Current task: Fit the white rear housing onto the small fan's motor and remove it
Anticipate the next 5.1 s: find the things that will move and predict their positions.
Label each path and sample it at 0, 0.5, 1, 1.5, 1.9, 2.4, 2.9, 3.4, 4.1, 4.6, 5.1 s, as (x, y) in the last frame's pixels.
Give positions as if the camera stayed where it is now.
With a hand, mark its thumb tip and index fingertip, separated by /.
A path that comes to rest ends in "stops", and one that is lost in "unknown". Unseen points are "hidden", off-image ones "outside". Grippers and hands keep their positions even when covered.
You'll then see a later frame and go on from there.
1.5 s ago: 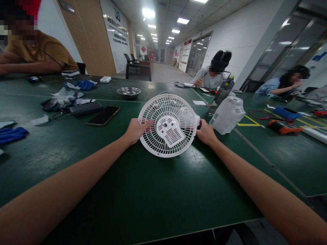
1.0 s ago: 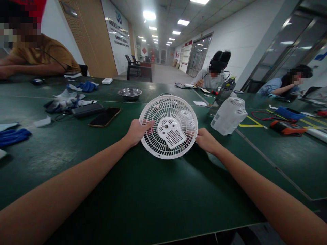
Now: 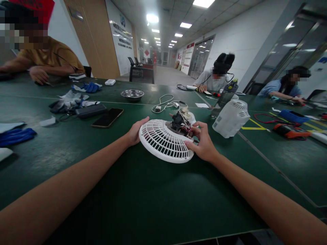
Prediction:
white fan grille with motor: (168, 138) (166, 142) (166, 142) (166, 144) (166, 146) (165, 156) (165, 155) (165, 156) (169, 148) (169, 148) (169, 143)
white vented rear housing: (190, 119) (190, 122) (195, 120) (182, 120) (178, 126) (179, 133) (178, 132) (178, 133) (175, 130) (175, 131) (179, 131)
left hand: (149, 118)/(156, 123) (155, 125)/(158, 126) (155, 125)/(157, 127) (158, 125)/(158, 120) (168, 134)/(170, 120) (169, 146)/(171, 131) (171, 144)/(171, 129) (171, 145)/(173, 128) (170, 148)/(171, 110) (172, 151)/(174, 114) (153, 120)/(154, 117)
right hand: (184, 142)/(192, 126) (190, 131)/(195, 117) (202, 120)/(202, 118) (187, 134)/(197, 112) (183, 140)/(187, 117) (181, 146)/(184, 120) (180, 143)/(184, 116) (180, 145)/(183, 115) (182, 147)/(184, 118) (183, 148)/(181, 119) (189, 143)/(187, 117)

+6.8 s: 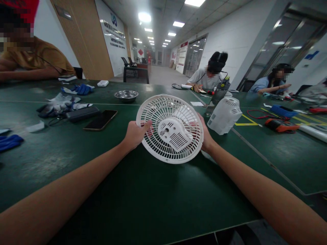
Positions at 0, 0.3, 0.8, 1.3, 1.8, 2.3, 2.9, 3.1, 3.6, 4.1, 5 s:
white vented rear housing: (187, 128) (203, 118) (204, 125) (204, 125) (204, 125) (218, 125) (218, 125) (218, 125) hidden hidden hidden
white vented rear housing: hidden hidden hidden hidden hidden hidden hidden (224, 101) (193, 122) (190, 120) (190, 120)
stack of white rear housings: (224, 115) (224, 115) (228, 114) (229, 110) (214, 107) (229, 111) (226, 116) stops
left hand: (152, 122)/(152, 128) (150, 122)/(149, 128) (149, 123)/(148, 127) (149, 123)/(149, 127) (149, 123)/(149, 126) (149, 123)/(149, 126) (149, 123)/(149, 127) (149, 123)/(149, 127) (149, 123)/(149, 127) (149, 123)/(149, 127) (137, 113)/(150, 122)
right hand: (192, 120)/(191, 112) (203, 123)/(209, 112) (219, 114)/(229, 103) (220, 117)/(236, 114) (205, 114)/(221, 108) (227, 114)/(240, 109) unknown

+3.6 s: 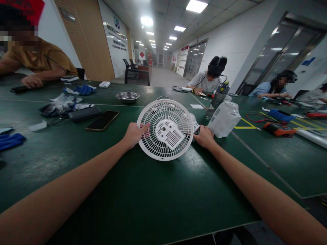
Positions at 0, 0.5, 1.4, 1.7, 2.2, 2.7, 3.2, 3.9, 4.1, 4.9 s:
white fan grille with motor: (165, 129) (165, 129) (166, 130) (162, 140) (163, 142) (162, 142) (162, 144) (161, 153) stops
white vented rear housing: (193, 124) (190, 122) (190, 122) (190, 122) (188, 123) (189, 121) (177, 120) (174, 131) stops
left hand: (150, 124)/(150, 128) (150, 124)/(150, 128) (138, 114)/(151, 124) (147, 123)/(152, 126) (150, 125)/(152, 127) (150, 125)/(153, 127) (150, 123)/(151, 123) (165, 143)/(165, 130) (165, 143)/(165, 132) unknown
right hand: (188, 132)/(198, 127) (184, 128)/(181, 132) (184, 135)/(190, 130) (176, 144)/(184, 134) (185, 133)/(188, 124) (191, 127)/(197, 118) (183, 132)/(190, 114) (181, 143)/(181, 119) (178, 144)/(181, 118) (176, 145)/(180, 115)

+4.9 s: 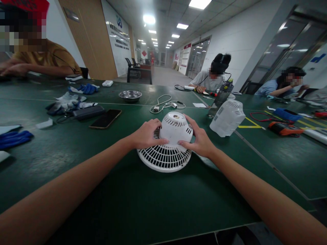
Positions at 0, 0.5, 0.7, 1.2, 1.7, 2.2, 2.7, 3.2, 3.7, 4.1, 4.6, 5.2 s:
white fan grille with motor: (164, 151) (166, 147) (168, 147) (170, 148) (169, 146) (169, 141) (171, 125) (172, 130) (171, 129) (168, 128) stops
white vented rear housing: (176, 129) (177, 130) (174, 129) (174, 130) (177, 129) (179, 125) (185, 120) (187, 129) (198, 120) (205, 125) stops
stack of white rear housings: (227, 118) (227, 118) (227, 118) (227, 118) (227, 118) (227, 118) (227, 118) (227, 118) (227, 118) (227, 118) (228, 115) (231, 101)
right hand: (179, 143)/(183, 114) (178, 147)/(183, 115) (180, 147)/(181, 118) (180, 147)/(179, 120) (175, 146)/(182, 115) (180, 141)/(188, 114) (193, 124)/(180, 125) (187, 128)/(176, 130) (195, 125)/(203, 113) (206, 123)/(210, 114) (219, 121)/(236, 116) (217, 111)/(237, 106)

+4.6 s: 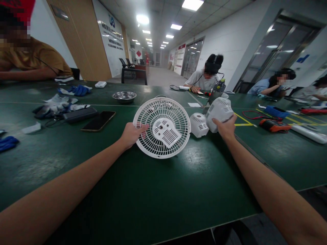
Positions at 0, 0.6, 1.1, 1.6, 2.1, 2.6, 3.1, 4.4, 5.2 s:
white fan grille with motor: (162, 128) (162, 128) (162, 128) (162, 128) (162, 128) (162, 128) (162, 128) (161, 139) (160, 142)
white vented rear housing: (199, 125) (199, 125) (205, 123) (211, 125) (211, 125) hidden hidden hidden hidden
white vented rear housing with label: hidden hidden hidden hidden (226, 100) (191, 121) (184, 120) stops
stack of white rear housings: (220, 114) (220, 100) (216, 106) (220, 111) (217, 116) stops
right hand: (212, 120)/(228, 114) (210, 110)/(229, 105) (209, 115)/(226, 108) (220, 113)/(233, 107) (222, 112)/(240, 101) (188, 125)/(196, 118) (187, 124)/(190, 125) (172, 138)/(181, 127) (184, 131)/(189, 117)

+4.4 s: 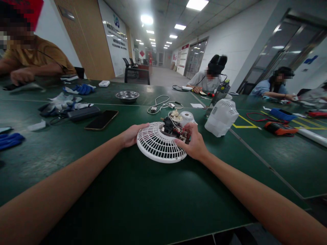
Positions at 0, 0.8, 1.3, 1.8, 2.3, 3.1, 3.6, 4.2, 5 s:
right hand: (175, 140)/(184, 128) (186, 133)/(192, 118) (199, 120)/(196, 121) (197, 121)/(191, 123) (198, 122)/(191, 124) (197, 122)/(191, 124) (197, 122)/(190, 124) (197, 121)/(191, 124) (195, 123)/(199, 113)

